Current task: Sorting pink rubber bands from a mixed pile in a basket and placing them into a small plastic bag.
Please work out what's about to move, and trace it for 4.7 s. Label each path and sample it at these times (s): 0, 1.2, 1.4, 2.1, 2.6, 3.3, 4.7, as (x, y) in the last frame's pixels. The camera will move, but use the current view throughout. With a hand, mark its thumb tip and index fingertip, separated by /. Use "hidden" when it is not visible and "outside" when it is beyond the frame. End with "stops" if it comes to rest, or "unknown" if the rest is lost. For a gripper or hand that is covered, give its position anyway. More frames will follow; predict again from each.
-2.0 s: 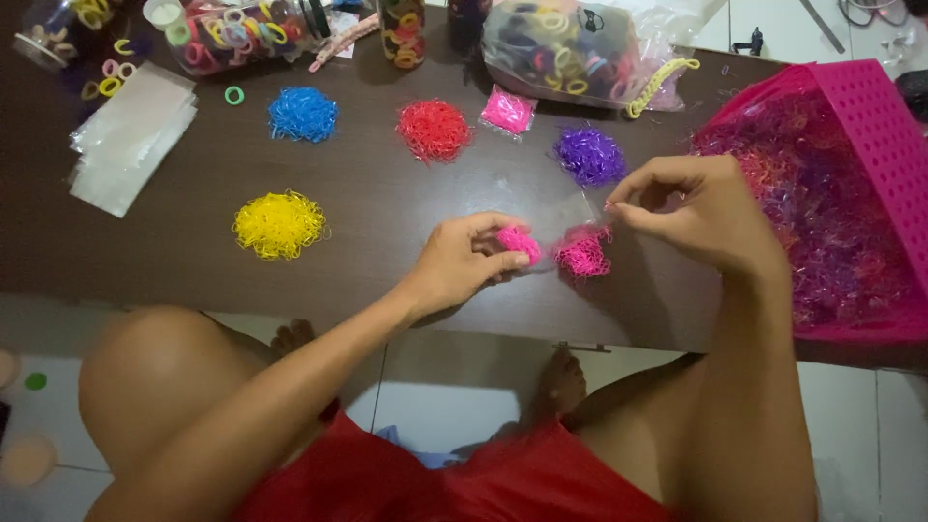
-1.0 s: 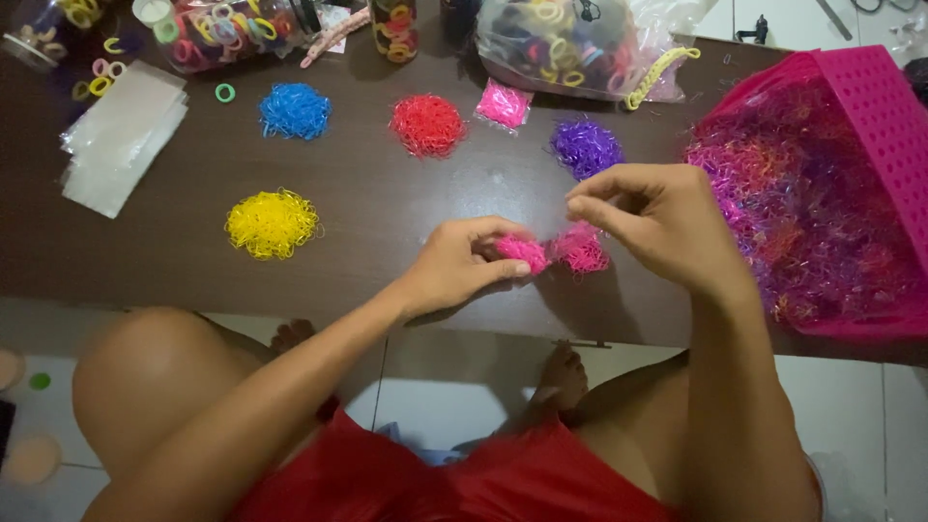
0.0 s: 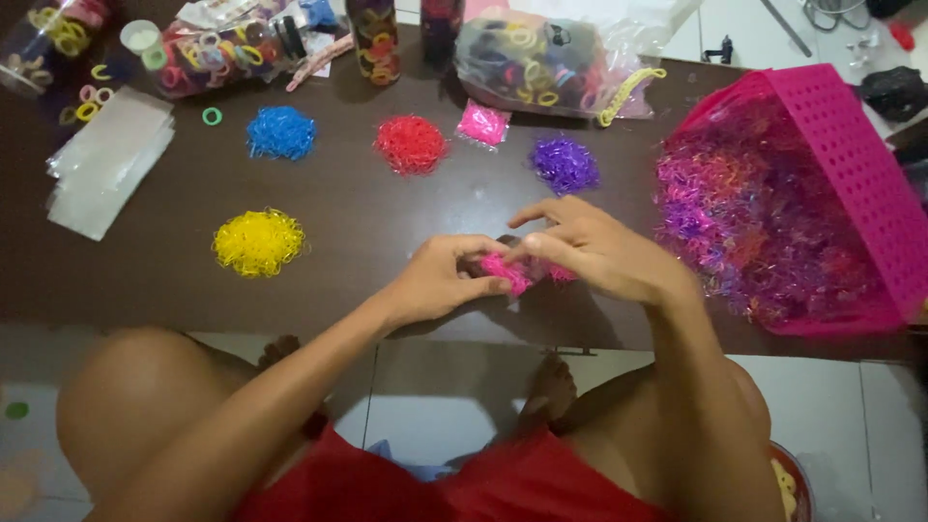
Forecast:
small clear plastic bag of pink rubber bands: (515, 268) (511, 265) (510, 264) (500, 267) (499, 262) (499, 264) (472, 203)
left hand: (512, 291)/(513, 259) (507, 281)/(508, 275) (506, 281)/(507, 275) (508, 283)/(508, 276) (511, 280)/(510, 273) (512, 281)/(512, 272) (479, 213)/(481, 211)
right hand: (530, 235)/(534, 279) (524, 244)/(536, 275) (523, 246)/(534, 279) (514, 255)/(531, 292) (517, 254)/(528, 287) (518, 248)/(526, 286) (587, 251)/(595, 242)

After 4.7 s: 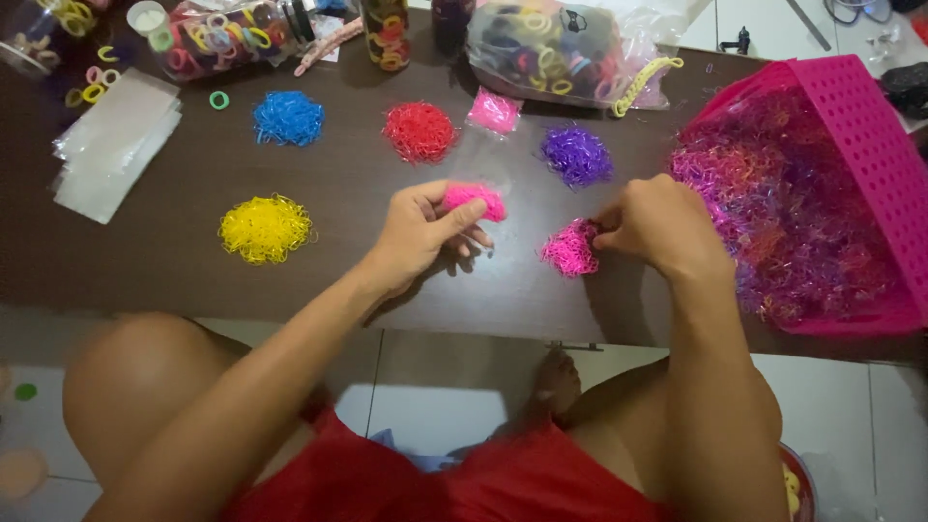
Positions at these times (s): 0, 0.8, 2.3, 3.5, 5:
small clear plastic bag of pink rubber bands: (478, 190) (468, 195) (500, 245) (497, 254) (491, 219)
left hand: (486, 201)/(488, 199) (482, 209)/(482, 204) (495, 270)/(505, 251) (502, 272)/(502, 257) (494, 252)/(507, 218)
right hand: (594, 241)/(602, 233) (603, 233)/(601, 230) (559, 225)/(528, 233) (517, 256)/(488, 250) (600, 238)/(590, 222)

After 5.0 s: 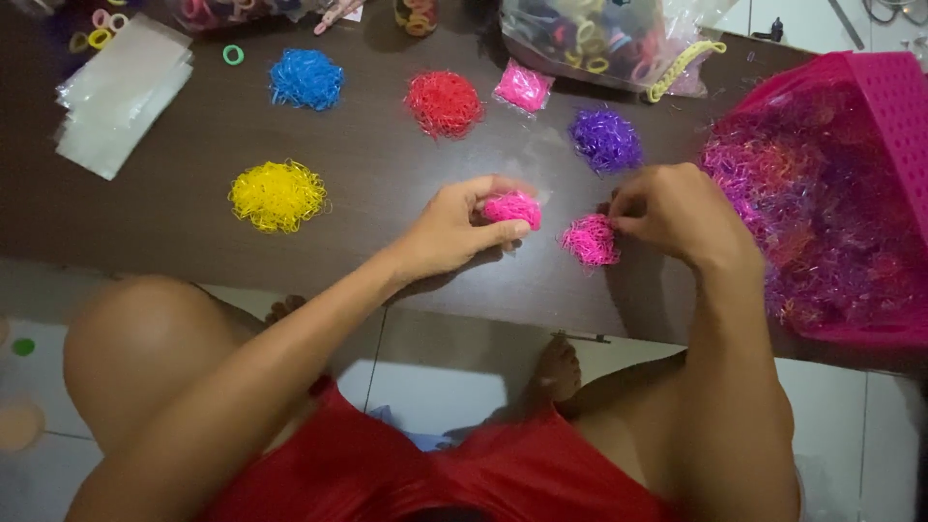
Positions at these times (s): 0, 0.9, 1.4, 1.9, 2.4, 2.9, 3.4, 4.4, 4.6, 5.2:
small clear plastic bag of pink rubber bands: (519, 202) (526, 219) (532, 236) (534, 247) (533, 242) (527, 252) (529, 241) (535, 225) stops
left hand: (521, 237)/(536, 202) (520, 252)/(535, 216) (518, 264)/(535, 229) (523, 272)/(535, 245) (521, 271)/(530, 254) (521, 271)/(512, 263) (532, 262)/(527, 246) (524, 231)/(531, 228) stops
right hand: (626, 230)/(617, 212) (632, 232)/(625, 212) (594, 211)/(585, 200) (578, 230)/(574, 209) (588, 227)/(563, 232) (563, 272)/(519, 247) (555, 235)/(543, 251) (574, 209)/(545, 233) (584, 203)/(549, 219) (576, 205)/(551, 224)

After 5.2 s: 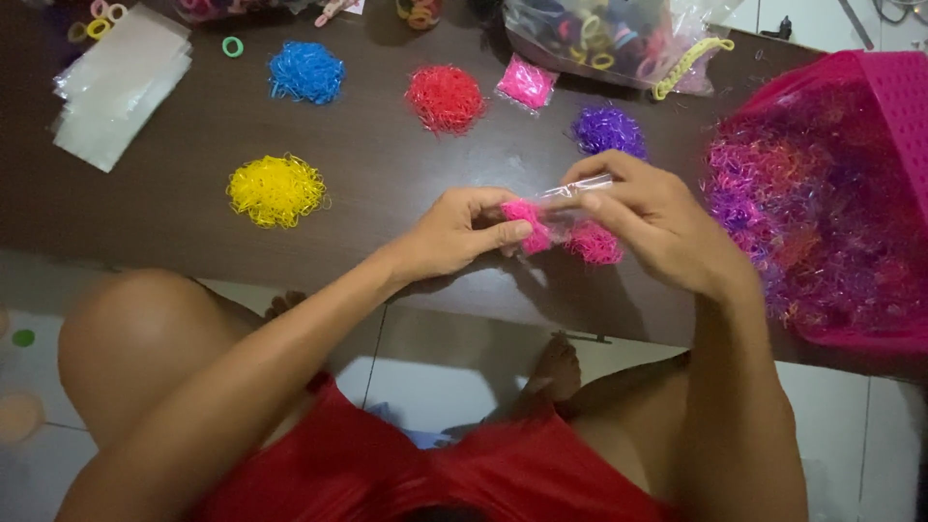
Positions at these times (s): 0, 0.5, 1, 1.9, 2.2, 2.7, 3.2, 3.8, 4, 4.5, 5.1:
left hand: (528, 229)/(537, 226) (529, 228)/(536, 228) (529, 234)/(537, 231) (524, 232)/(533, 216) (531, 231)/(538, 216) (528, 230)/(538, 214) stops
right hand: (582, 203)/(556, 222) (587, 205)/(552, 208) (570, 205)/(535, 218) (574, 205)/(562, 236) (571, 205)/(562, 235) (559, 233)/(552, 234) (562, 215)/(576, 251) (571, 205)/(557, 213) (560, 208)/(553, 231) (558, 207)/(549, 227) (552, 212)/(545, 239)

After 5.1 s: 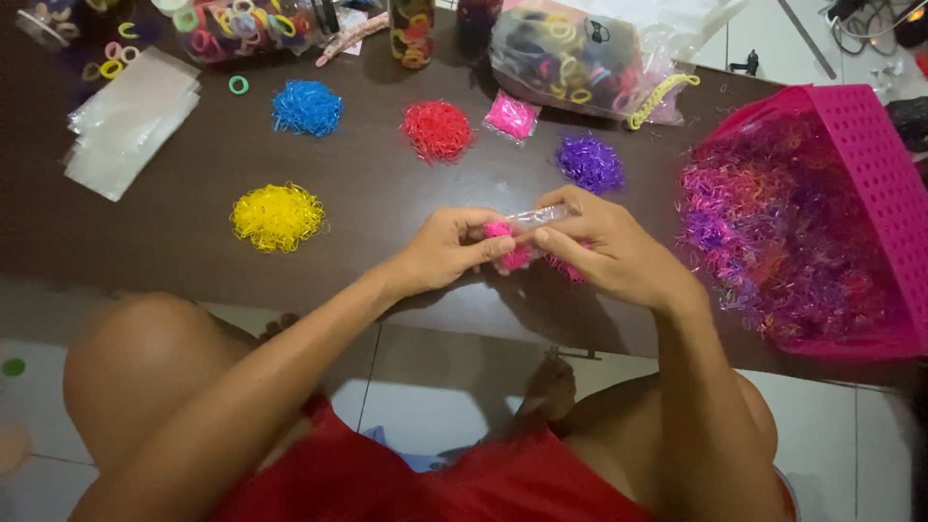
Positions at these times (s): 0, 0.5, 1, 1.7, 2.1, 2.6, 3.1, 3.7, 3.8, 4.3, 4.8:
small clear plastic bag of pink rubber bands: (519, 241) (517, 237) (520, 234) (511, 234) (513, 234) (509, 236) (492, 196) (472, 155) (473, 154) (477, 165) (527, 233)
left hand: (514, 242)/(523, 233) (514, 237)/(523, 226) (518, 253)/(525, 223) (523, 257)/(527, 232) (522, 255)/(525, 230) (525, 258)/(529, 236) (506, 203)/(500, 182) (478, 167)/(475, 144) (478, 168)/(475, 145) (484, 180)/(481, 156) (521, 259)/(523, 233)
right hand: (542, 232)/(536, 257) (537, 250)/(526, 254) (542, 239)/(541, 237) (536, 231)/(550, 270) (539, 236)/(553, 269) (539, 234)/(531, 262) (606, 198)/(606, 192) (589, 256)/(600, 249) (588, 255)/(598, 248) (591, 246)/(597, 245) (585, 234)/(584, 226)

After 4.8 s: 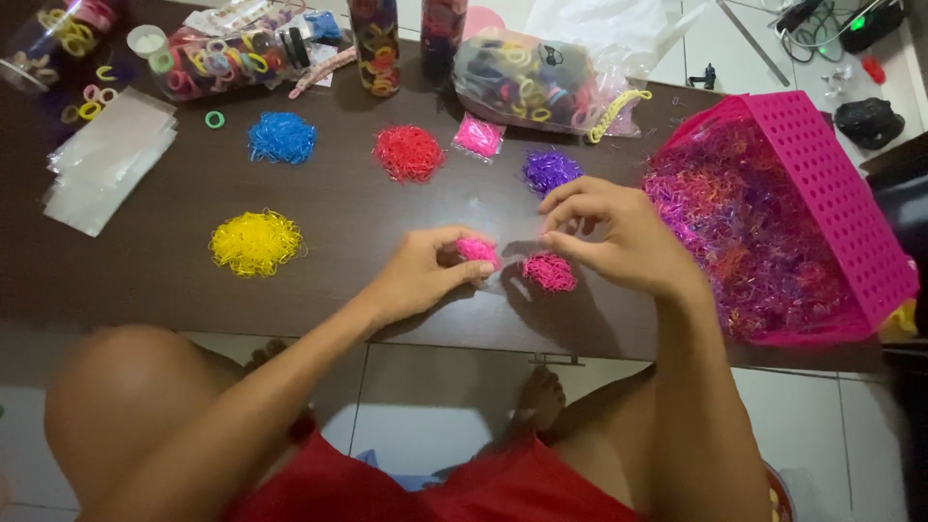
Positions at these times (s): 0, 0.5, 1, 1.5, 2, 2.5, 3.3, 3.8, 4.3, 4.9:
left hand: (491, 272)/(492, 247) (493, 276)/(497, 250) (495, 274)/(498, 250) (493, 272)/(496, 246) (495, 273)/(495, 235) (494, 274)/(493, 236) (487, 258)/(489, 248) (482, 254)/(486, 246) (484, 257)/(490, 248) (486, 261)/(493, 252)
right hand: (547, 245)/(545, 238) (545, 244)/(539, 239) (546, 249)/(545, 245) (545, 252)/(544, 245) (549, 240)/(548, 234) (539, 257)/(519, 243) (514, 279)/(495, 247) (513, 286)/(491, 255) stops

